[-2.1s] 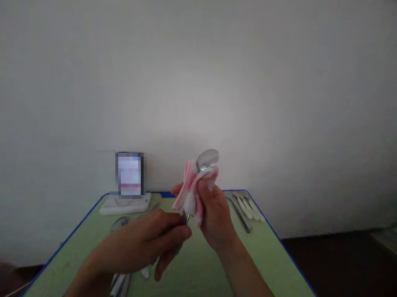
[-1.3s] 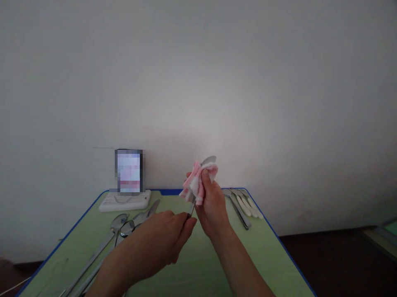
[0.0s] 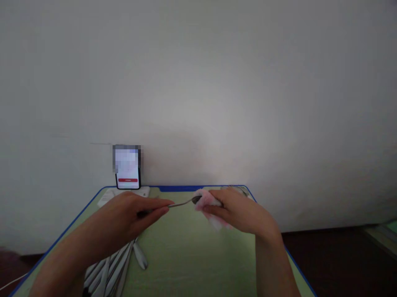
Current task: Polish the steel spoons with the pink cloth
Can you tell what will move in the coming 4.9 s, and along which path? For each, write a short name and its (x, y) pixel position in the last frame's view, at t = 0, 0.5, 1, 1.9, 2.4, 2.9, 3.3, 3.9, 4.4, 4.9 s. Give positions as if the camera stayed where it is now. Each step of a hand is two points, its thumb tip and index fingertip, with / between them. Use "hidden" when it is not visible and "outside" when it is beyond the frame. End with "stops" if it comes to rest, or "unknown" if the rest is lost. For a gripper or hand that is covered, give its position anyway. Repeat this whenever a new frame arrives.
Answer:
pink and white cloth: (210, 206) (184, 234) (191, 189) (207, 174) (197, 178) (168, 208) (173, 211) (190, 230) (180, 223) (180, 223)
steel spoon: (178, 205) (172, 233) (171, 194) (197, 186) (199, 173) (153, 195) (153, 199) (159, 208) (216, 218) (239, 206)
left hand: (168, 210)/(175, 203) (171, 225)/(177, 233) (163, 197)/(169, 198) (189, 202)/(190, 214) (184, 193)/(177, 208) (134, 162)/(134, 174) (136, 166)/(130, 182) (135, 172)/(129, 188) (192, 200)/(201, 199) (208, 227)/(208, 216)
right hand: (204, 206)/(201, 209) (187, 235)/(183, 240) (187, 193)/(180, 186) (210, 163)/(199, 166) (200, 168)/(187, 178) (162, 208)/(162, 213) (165, 212)/(169, 215) (189, 241)/(188, 209) (222, 223)/(217, 227) (244, 210)/(240, 201)

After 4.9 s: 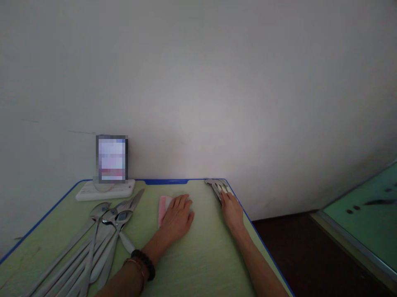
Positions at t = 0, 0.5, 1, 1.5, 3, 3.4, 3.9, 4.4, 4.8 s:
pink and white cloth: (166, 210) (166, 210) (166, 210) (166, 210) (170, 212) (157, 211) stops
steel spoon: (92, 246) (92, 246) (92, 246) (92, 246) (92, 246) (92, 246) (96, 246) (82, 243) (81, 243)
left hand: (193, 210)/(193, 202) (193, 210)/(194, 202) (193, 211)/(194, 203) (194, 211)/(195, 203) (157, 205)/(157, 197) (113, 211)/(104, 203) (99, 225)/(107, 206) (92, 221)/(109, 198) (93, 224)/(104, 206)
right hand: (223, 196)/(220, 190) (222, 196)/(218, 191) (220, 196)/(218, 193) (219, 198)/(217, 195) (179, 215)/(176, 202) (158, 212)/(159, 202) stops

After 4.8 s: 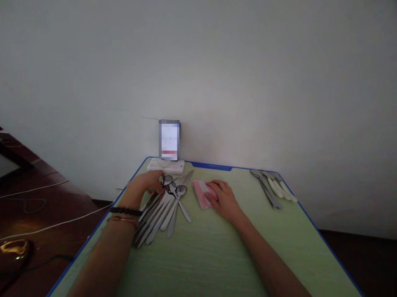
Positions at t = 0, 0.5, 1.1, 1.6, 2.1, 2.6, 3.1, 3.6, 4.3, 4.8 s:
pink and white cloth: (203, 194) (203, 193) (215, 182) (225, 177) (223, 177) (230, 173) (237, 172) (231, 175) (235, 171) (232, 176)
steel spoon: (153, 202) (153, 195) (194, 178) (206, 199) (208, 197) (213, 189) (218, 185) (219, 186) (223, 188) (224, 195)
left hand: (159, 191)/(164, 180) (159, 186)/(160, 188) (203, 174)/(204, 177) (206, 191)/(207, 182) (204, 200)/(204, 199) (209, 192)/(207, 194) (212, 193)/(214, 193) (215, 194)/(218, 192) (219, 195)/(220, 200) (219, 199)/(219, 204)
right hand: (208, 193)/(206, 184) (208, 194)/(206, 184) (221, 184)/(221, 180) (231, 184)/(232, 177) (223, 183)/(231, 175) (240, 176)/(237, 177) (243, 171)/(236, 168) (238, 173)/(233, 173) (251, 169)/(241, 167) (233, 175)/(232, 174)

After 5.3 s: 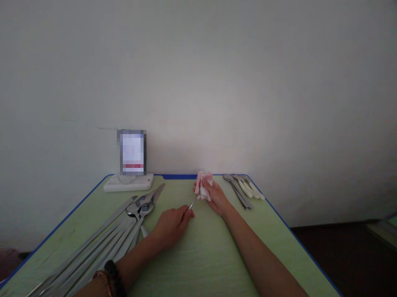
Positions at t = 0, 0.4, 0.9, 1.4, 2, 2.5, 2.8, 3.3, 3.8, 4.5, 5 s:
steel spoon: (193, 204) (194, 201) (194, 204) (188, 194) (192, 202) (194, 203) (193, 202) (192, 204) (192, 206) (193, 206) (196, 200)
left hand: (189, 210)/(192, 214) (190, 212)/(191, 207) (190, 214)/(193, 211) (186, 203)/(186, 190) (188, 212)/(192, 199) (190, 215)/(194, 213) (190, 214)/(194, 212) (190, 213)/(194, 212) (192, 214)/(194, 215) (192, 215)/(194, 216) (190, 210)/(193, 203)
right hand: (203, 179)/(199, 180) (207, 176)/(204, 175) (205, 179)/(201, 179) (211, 172)/(200, 175) (203, 183)/(202, 177) (205, 176)/(202, 181) (203, 176)/(199, 182) (203, 176)/(198, 182) (206, 180)/(202, 179) (205, 182)/(201, 181) (211, 175)/(207, 174)

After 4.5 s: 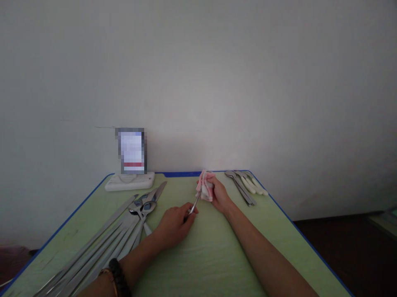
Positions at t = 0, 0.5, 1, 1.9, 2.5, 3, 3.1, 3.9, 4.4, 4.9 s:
steel spoon: (195, 204) (198, 198) stops
left hand: (194, 213)/(197, 213) (192, 208)/(196, 200) (192, 207)/(196, 202) (194, 206)/(197, 204) (194, 208)/(198, 209) (194, 209)/(198, 211) stops
right hand: (207, 179)/(203, 178) (212, 172)/(209, 172) (207, 173)/(202, 178) (211, 171)/(201, 174) (219, 173)/(210, 170) (220, 172)/(207, 171) (220, 171)/(206, 172) (215, 170)/(203, 170) (213, 170)/(197, 173) (215, 171)/(200, 174)

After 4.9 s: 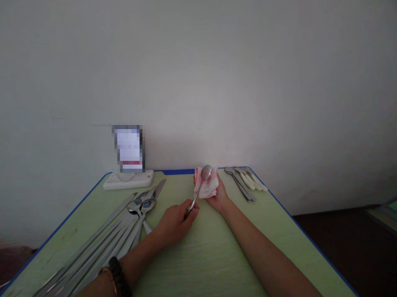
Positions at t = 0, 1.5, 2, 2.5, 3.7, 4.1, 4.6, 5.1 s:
steel spoon: (197, 196) (197, 206) (197, 202) (194, 195) (198, 196) (196, 192) (197, 193) (198, 195)
left hand: (196, 209)/(197, 210) (199, 212)/(192, 224) (194, 212)/(198, 216) (193, 206)/(198, 207) (195, 205)/(199, 211) (194, 199)/(198, 205) (194, 200)/(198, 208) (195, 203)/(198, 210)
right hand: (215, 168)/(199, 171) (211, 168)/(199, 172) (218, 168)/(204, 168) (210, 168)/(194, 173) (220, 168)/(208, 168) stops

